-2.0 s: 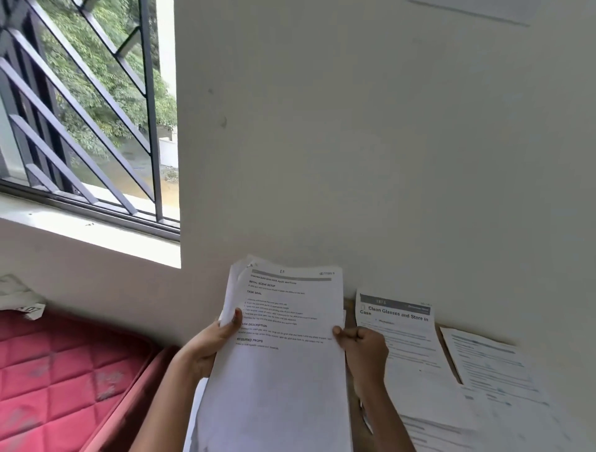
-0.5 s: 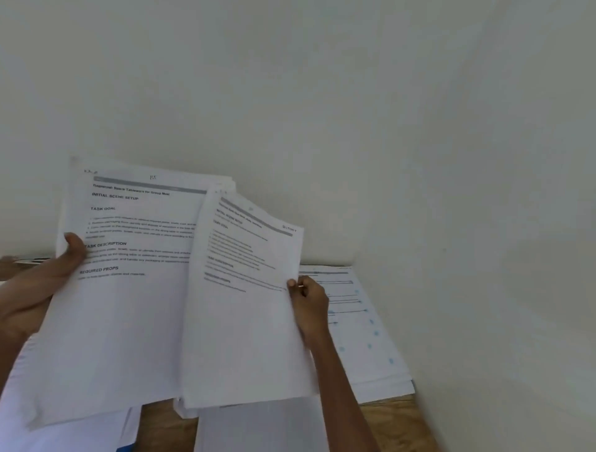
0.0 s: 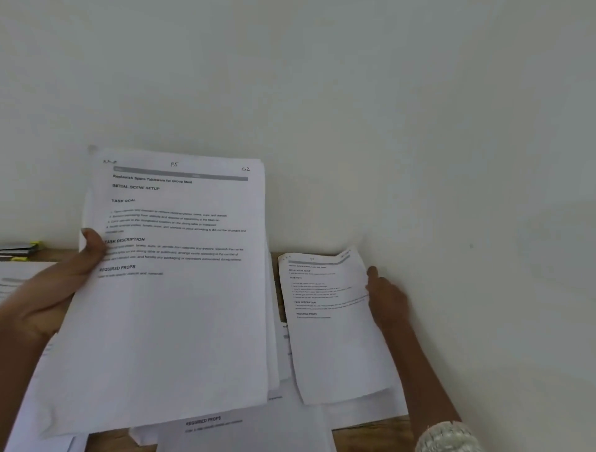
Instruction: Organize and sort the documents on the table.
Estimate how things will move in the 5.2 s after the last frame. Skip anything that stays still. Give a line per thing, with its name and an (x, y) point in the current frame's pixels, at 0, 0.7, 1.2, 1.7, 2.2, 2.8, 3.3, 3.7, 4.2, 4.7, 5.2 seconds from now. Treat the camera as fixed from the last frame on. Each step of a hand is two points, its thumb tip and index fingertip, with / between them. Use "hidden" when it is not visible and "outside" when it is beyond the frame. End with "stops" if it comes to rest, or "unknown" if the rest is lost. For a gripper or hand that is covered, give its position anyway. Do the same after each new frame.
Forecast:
stack of printed papers: hidden (195, 310) (139, 379) (83, 371) outside (158, 312) (181, 289) (189, 295) (150, 320) (87, 334) (61, 341)
tableware task sheet: hidden (172, 323) (89, 410) (20, 407) outside (321, 319) (335, 327) (323, 346) stops
toilet paper task sheet: hidden hidden hidden hidden hidden (154, 314) (180, 289) (186, 295) (146, 322) (74, 339) (68, 340)
right hand: (375, 288)/(373, 273) (336, 289)/(325, 283) (193, 353)/(217, 328) (180, 324)/(198, 323) (160, 324)/(190, 318) (365, 299)/(372, 300) (381, 324)/(377, 298) (325, 270)/(325, 275) (207, 285)/(227, 268) (170, 280)/(196, 277) (177, 271)/(193, 305)

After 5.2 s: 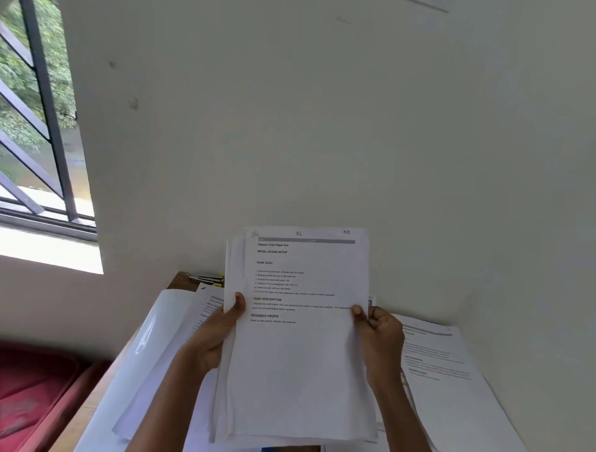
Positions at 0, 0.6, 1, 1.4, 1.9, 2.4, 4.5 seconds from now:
stack of printed papers: (289, 337) (264, 329) (276, 320) (323, 324) (347, 336) (282, 357) (128, 263)
toilet paper task sheet: (302, 336) (373, 321) (452, 368) (449, 392) (448, 380) stops
medicine box task sheet: hidden (267, 328) (274, 318) (318, 324) (345, 336) (284, 357) (218, 374)
left hand: (247, 290)/(261, 295) (240, 288)/(249, 292) (228, 278)/(251, 288) (285, 289)/(295, 286) (316, 293)/(319, 298) (244, 317)/(256, 322) (40, 239)/(97, 246)
right hand: (354, 305)/(362, 331) (425, 320)/(420, 340) (503, 366)/(513, 386) (482, 370)/(484, 352) (424, 303)/(404, 314) (318, 323)/(350, 339) (261, 355)/(277, 341)

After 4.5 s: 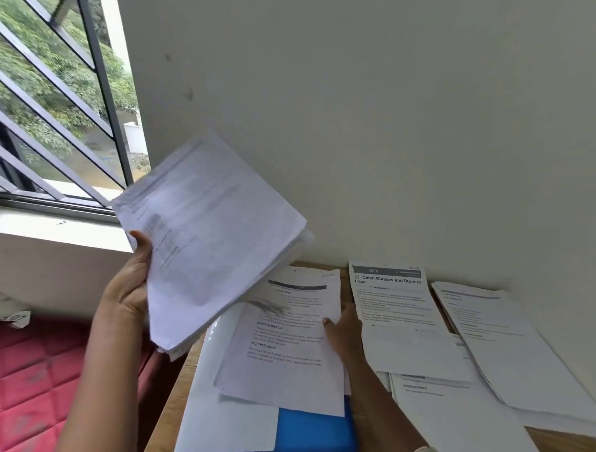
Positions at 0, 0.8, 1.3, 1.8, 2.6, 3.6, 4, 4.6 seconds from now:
stack of printed papers: (210, 242) (310, 339) (260, 329) (189, 277) (258, 277) (308, 297) (252, 311) (177, 265)
medicine box task sheet: (289, 337) (233, 379) (233, 379) (233, 379) hidden hidden hidden hidden
printed sheet with gray header: (210, 238) (314, 340) (324, 310) (332, 315) (303, 384) hidden hidden (281, 351)
wall decoration task sheet: hidden hidden hidden (188, 272) (256, 276) (314, 296) (316, 300) (341, 286)
left hand: (141, 224)/(183, 228) (272, 300)/(279, 303) (270, 291)/(279, 292) (132, 254)/(155, 257) (195, 262)/(229, 255) (264, 255)/(279, 263) (255, 266)/(270, 269) (118, 255)/(162, 254)
right hand: (325, 321)/(337, 308) (351, 314)/(356, 307) (362, 294)/(359, 296) (349, 315)/(343, 325) (331, 280)/(335, 297) (362, 265)/(368, 298) (359, 273)/(360, 291) (362, 303)/(362, 316)

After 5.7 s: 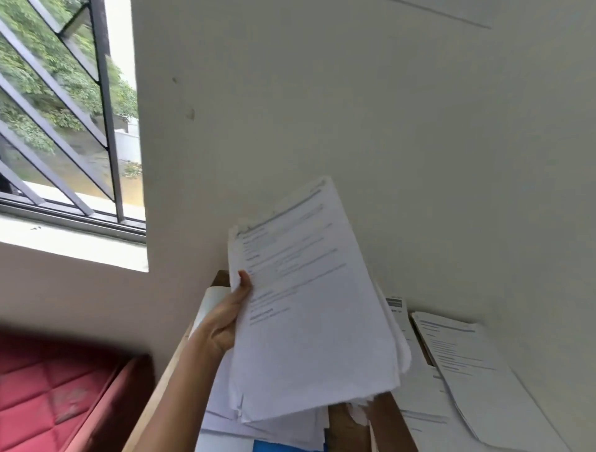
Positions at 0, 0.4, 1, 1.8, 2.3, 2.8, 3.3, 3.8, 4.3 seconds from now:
stack of printed papers: (298, 344) (351, 367) (372, 296) (293, 303) (209, 329) (183, 313) (133, 267) (298, 312) (356, 315)
printed sheet with curled corner: (298, 339) (357, 366) (388, 307) (302, 301) (271, 294) (295, 303) (267, 357) (274, 425) (274, 425)
shoe rack sheet with black bands: hidden hidden hidden hidden hidden (197, 288) (145, 248) (305, 304) (373, 319)

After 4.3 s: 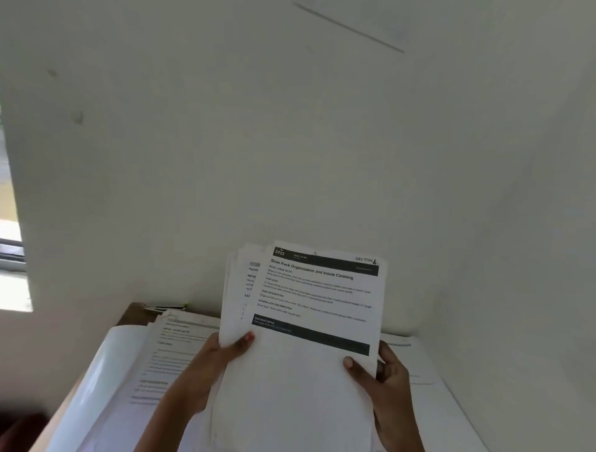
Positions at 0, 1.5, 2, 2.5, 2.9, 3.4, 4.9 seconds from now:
stack of printed papers: (279, 354) hidden (121, 324) (259, 369) (311, 353) (306, 341) (261, 324)
shoe rack sheet with black bands: (303, 352) (210, 378) (197, 441) (148, 390) stops
pillow covers task sheet: hidden hidden (125, 321) (261, 369) (313, 353) (327, 341) (379, 354)
right hand: (343, 365)/(351, 339) (246, 365)/(248, 361) (220, 376)/(243, 355) (330, 339)/(313, 327) (366, 353)/(360, 340) (376, 336)/(363, 336) (423, 354)/(412, 353)

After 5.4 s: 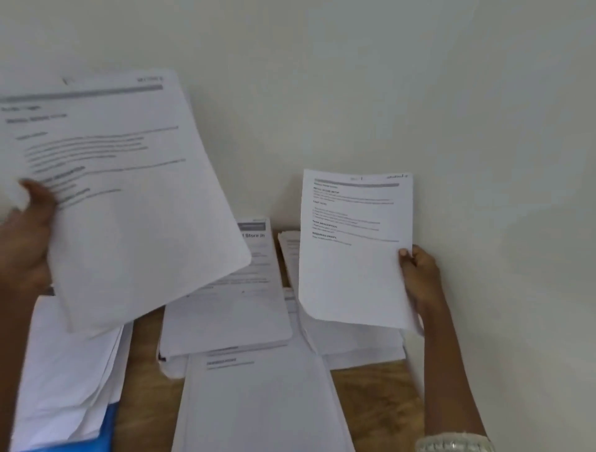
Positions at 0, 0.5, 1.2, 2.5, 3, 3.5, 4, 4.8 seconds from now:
stack of printed papers: (136, 219) (102, 200) (88, 198) (163, 263) (93, 282) (103, 262) (79, 189) (157, 280)
pillow covers task sheet: (357, 250) (367, 283) (263, 378) hidden hidden (251, 431) hidden hidden
stroller toggle task sheet: (141, 219) (107, 200) (94, 198) (145, 267) (156, 265) (212, 263) (256, 396) (214, 430)
printed sheet with gray header: hidden hidden hidden hidden hidden (114, 249) (91, 187) (171, 280)
right hand: (401, 252)/(392, 256) (383, 295)/(373, 292) (317, 355)/(321, 355) (235, 251)/(237, 241) (252, 242)/(238, 243) (281, 256)/(279, 263) (306, 359)/(314, 350) (220, 265)/(244, 249)

